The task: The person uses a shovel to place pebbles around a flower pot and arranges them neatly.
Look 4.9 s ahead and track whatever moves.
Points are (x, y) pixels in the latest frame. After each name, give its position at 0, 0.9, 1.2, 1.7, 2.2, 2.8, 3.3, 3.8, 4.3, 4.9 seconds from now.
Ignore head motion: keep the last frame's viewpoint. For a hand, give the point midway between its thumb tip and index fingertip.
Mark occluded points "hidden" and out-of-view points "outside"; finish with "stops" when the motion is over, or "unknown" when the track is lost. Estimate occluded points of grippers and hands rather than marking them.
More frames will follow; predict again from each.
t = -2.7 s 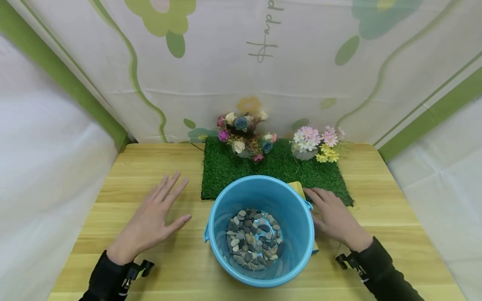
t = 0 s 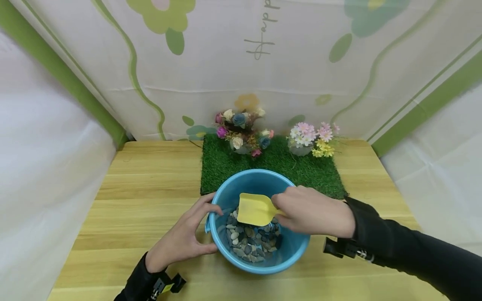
yellow toy shovel: (260, 210) (252, 220) (251, 220) (246, 221) (245, 222) (244, 228) (244, 229) (246, 231) (250, 232) (251, 229)
small dark gray pebble: hidden hidden hidden hidden hidden hidden (228, 238) (231, 246) (234, 249) (233, 244)
right hand: (276, 218) (265, 223) (264, 223) (261, 223) (261, 224) (258, 229) (262, 224) (268, 221) (271, 225) (273, 222)

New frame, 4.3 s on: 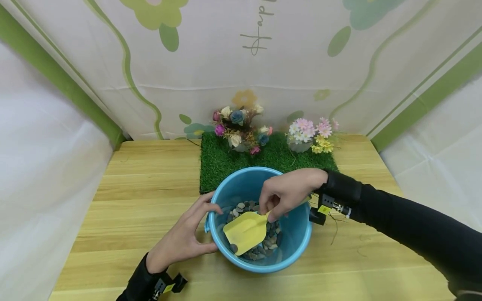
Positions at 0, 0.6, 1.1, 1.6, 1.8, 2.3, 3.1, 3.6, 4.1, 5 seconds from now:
yellow toy shovel: (249, 231) (251, 228) (257, 214) (277, 187) (289, 172) (313, 160) (330, 170) (331, 169) (332, 171) (313, 159)
small dark gray pebble: (233, 248) (233, 244) (240, 227) (257, 195) (269, 177) (300, 162) (317, 168) (315, 164) (308, 164) (308, 164)
right hand: (270, 223) (273, 221) (282, 211) (305, 188) (317, 177) (340, 169) (351, 179) (348, 180) (349, 181) (336, 170)

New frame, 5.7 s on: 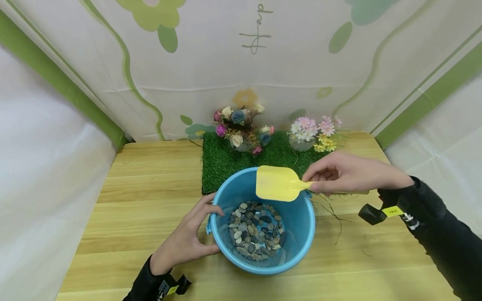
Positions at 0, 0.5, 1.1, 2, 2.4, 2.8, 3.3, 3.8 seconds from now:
yellow toy shovel: (282, 184) (264, 199) (256, 211) (250, 218) (249, 220) (248, 219) (246, 221) (245, 222)
right hand: (310, 189) (286, 203) (277, 211) (267, 220) (265, 222) stops

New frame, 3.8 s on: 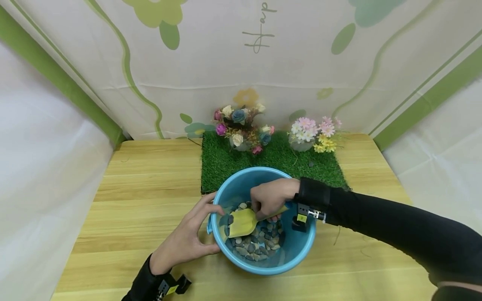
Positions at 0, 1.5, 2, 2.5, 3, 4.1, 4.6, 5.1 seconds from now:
yellow toy shovel: (246, 222) (249, 227) (253, 227) (266, 207) (285, 184) (328, 167) (323, 174) (321, 175)
dark gray oval pebble: (230, 220) (226, 227) (230, 226) (241, 203) (261, 176) (313, 154) (309, 164) (308, 166)
right hand: (263, 222) (269, 219) (274, 218) (290, 203) (312, 185) (353, 175) (342, 181) (340, 182)

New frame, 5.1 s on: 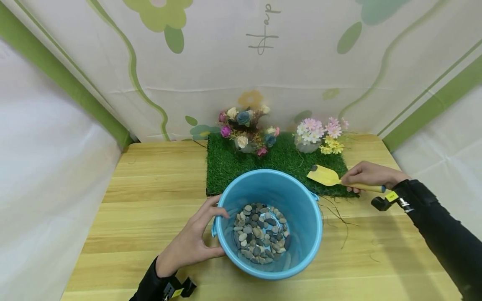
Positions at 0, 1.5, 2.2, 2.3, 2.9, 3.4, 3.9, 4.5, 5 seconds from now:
yellow toy shovel: (328, 177) (333, 172) (323, 160) (320, 161) (285, 186) (266, 207) (255, 217) (255, 227) (256, 228)
right hand: (347, 185) (352, 178) (352, 168) (351, 168) (314, 188) (292, 208) (277, 215) (272, 227) (274, 227)

